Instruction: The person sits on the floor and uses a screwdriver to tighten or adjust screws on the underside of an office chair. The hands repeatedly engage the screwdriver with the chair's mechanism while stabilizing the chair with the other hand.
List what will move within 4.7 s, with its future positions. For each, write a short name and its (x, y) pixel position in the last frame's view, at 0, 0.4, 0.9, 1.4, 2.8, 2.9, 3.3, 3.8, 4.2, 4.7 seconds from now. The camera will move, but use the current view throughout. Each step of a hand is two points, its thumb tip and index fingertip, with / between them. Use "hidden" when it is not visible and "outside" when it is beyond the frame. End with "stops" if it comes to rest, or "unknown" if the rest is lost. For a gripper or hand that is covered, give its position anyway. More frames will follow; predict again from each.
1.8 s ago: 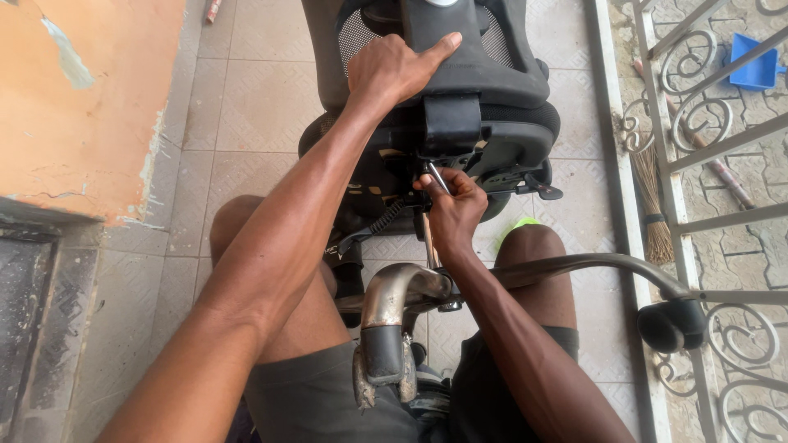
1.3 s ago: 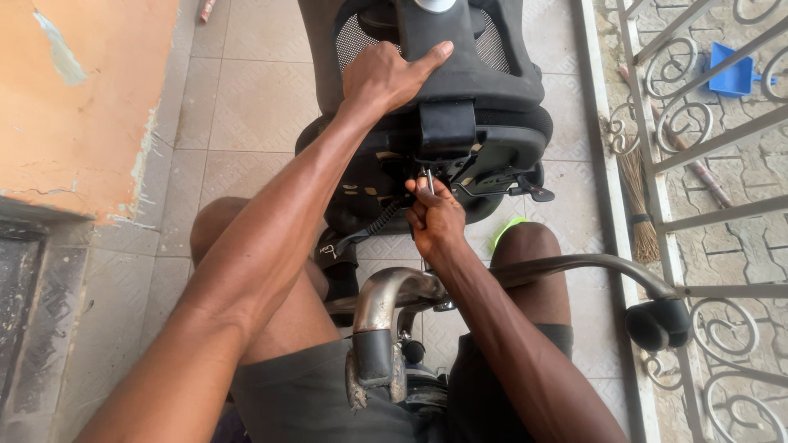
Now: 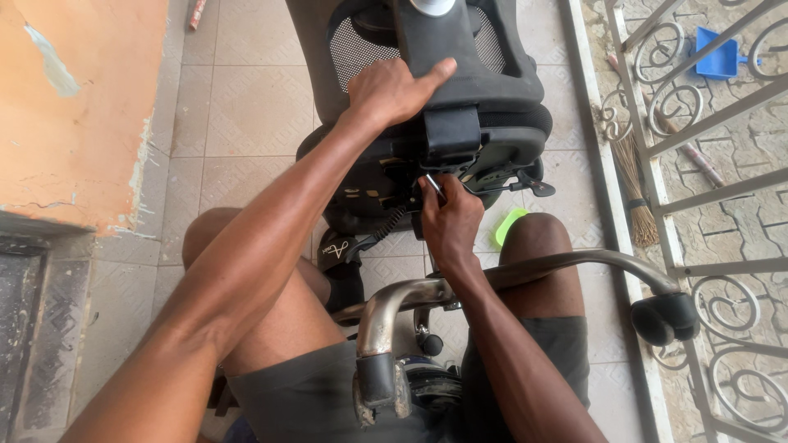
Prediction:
left hand: (457, 75)/(404, 105) (417, 172)/(395, 56) (417, 169)/(395, 50) (416, 165)/(395, 50) stops
right hand: (425, 179)/(431, 185) (425, 176)/(434, 178) (433, 169)/(417, 185) (425, 172)/(429, 184) (426, 171)/(423, 185) (426, 174)/(423, 188) (441, 171)/(418, 185) (433, 171)/(416, 183) (427, 172)/(426, 188) (425, 172)/(423, 187)

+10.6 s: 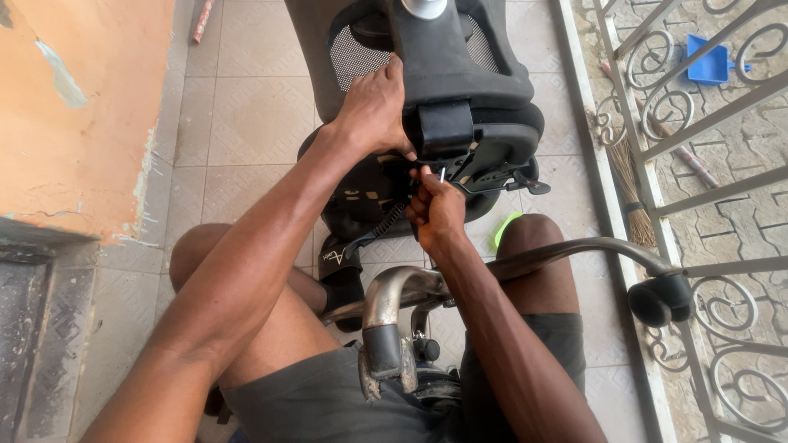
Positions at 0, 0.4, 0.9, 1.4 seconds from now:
right hand: (428, 169)/(413, 177) (426, 170)/(421, 180) (425, 169)/(416, 179) (424, 189)/(421, 204)

